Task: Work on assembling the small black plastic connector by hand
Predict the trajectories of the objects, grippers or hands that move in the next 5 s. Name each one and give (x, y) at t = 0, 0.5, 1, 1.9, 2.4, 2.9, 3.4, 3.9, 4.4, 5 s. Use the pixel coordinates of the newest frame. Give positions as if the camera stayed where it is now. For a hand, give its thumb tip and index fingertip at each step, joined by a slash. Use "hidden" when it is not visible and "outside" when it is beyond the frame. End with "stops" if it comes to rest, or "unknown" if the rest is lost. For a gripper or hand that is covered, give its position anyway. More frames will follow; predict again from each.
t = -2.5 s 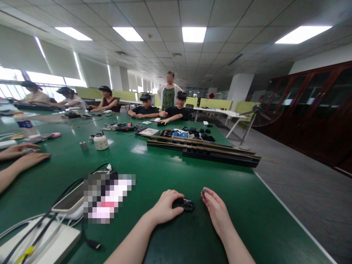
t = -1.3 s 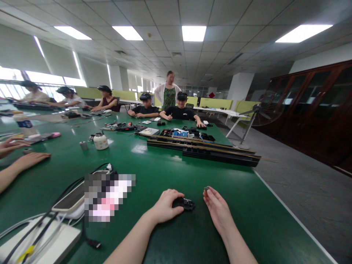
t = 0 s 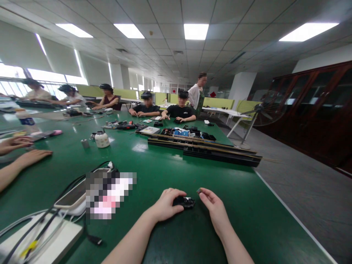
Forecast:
small gray wheel-like part: (199, 191) (188, 198) stops
right hand: (200, 193)/(199, 189) (191, 203)/(190, 199) (189, 209)/(187, 203) (191, 208)/(188, 198) stops

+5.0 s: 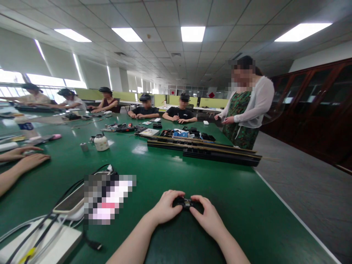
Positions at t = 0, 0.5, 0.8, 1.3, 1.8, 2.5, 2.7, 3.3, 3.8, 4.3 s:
small gray wheel-like part: (188, 201) (187, 202) (187, 201) (188, 202) (188, 202) (186, 202) (186, 201) (197, 194) (206, 189) (213, 189)
left hand: (179, 207)/(185, 196) (179, 208)/(185, 195) (180, 209)/(185, 195) (181, 210)/(186, 198) stops
right hand: (193, 208)/(190, 199) (193, 208)/(191, 199) (194, 208)/(191, 199) (194, 208)/(191, 199) (194, 206)/(191, 199) (189, 211)/(186, 206) (189, 208)/(187, 204) (197, 195)/(198, 192) (207, 190)/(206, 188) (215, 189)/(212, 189)

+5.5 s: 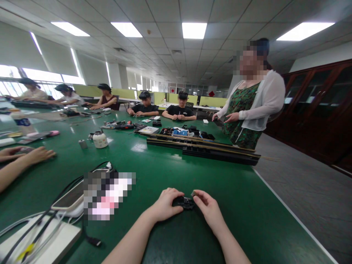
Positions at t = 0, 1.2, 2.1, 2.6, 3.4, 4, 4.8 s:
small gray wheel-like part: (193, 194) (186, 198) stops
left hand: (181, 210)/(185, 196) (181, 209)/(186, 198) (181, 206)/(185, 195) stops
right hand: (193, 196)/(192, 192) (189, 207)/(185, 203) (191, 208)/(189, 196) (192, 207)/(189, 196) (192, 204)/(188, 196) stops

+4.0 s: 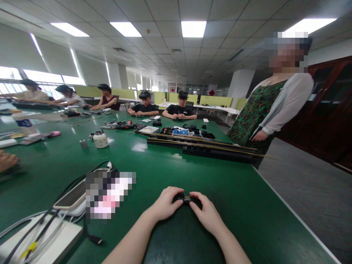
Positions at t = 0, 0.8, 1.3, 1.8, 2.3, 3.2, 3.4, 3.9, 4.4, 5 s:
small gray wheel-like part: (187, 197) (187, 197) (187, 197) (186, 197) (187, 199) (194, 194) (196, 193) (200, 191) (202, 188) (205, 186)
right hand: (192, 203)/(189, 194) (192, 203)/(189, 195) (192, 202)/(189, 195) (190, 208)/(187, 197) (189, 208)/(187, 203) (194, 195)/(195, 191) (196, 193)/(196, 190) (200, 191)/(200, 188) (204, 189)/(202, 186) (206, 187)/(204, 185)

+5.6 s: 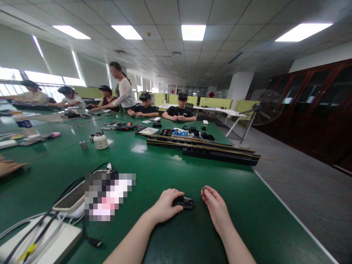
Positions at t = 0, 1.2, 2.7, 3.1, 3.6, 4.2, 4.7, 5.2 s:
small gray wheel-like part: (203, 188) (190, 197) (187, 199) (187, 200) (186, 200) (187, 200) (186, 201) (189, 199)
right hand: (205, 189)/(205, 187) (191, 200)/(191, 196) (191, 208)/(188, 196) (190, 208)/(187, 197) (191, 207)/(188, 197) (191, 207)/(188, 198) (189, 212)/(186, 205) (190, 203)/(189, 199)

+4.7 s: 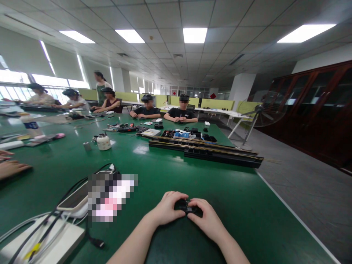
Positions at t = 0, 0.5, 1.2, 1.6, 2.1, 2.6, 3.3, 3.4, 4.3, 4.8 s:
small gray wheel-like part: (188, 203) (191, 201) (202, 194) (206, 191) (208, 190) (208, 190) (194, 197) (191, 199) (188, 203) (189, 203)
right hand: (191, 214)/(188, 207) (192, 205)/(191, 201) (204, 194)/(203, 190) (207, 192)/(206, 189) (208, 192)/(208, 189) (208, 192)/(208, 188) (194, 200)/(193, 195) (193, 203)/(191, 198) (191, 211)/(187, 206) (191, 214)/(187, 208)

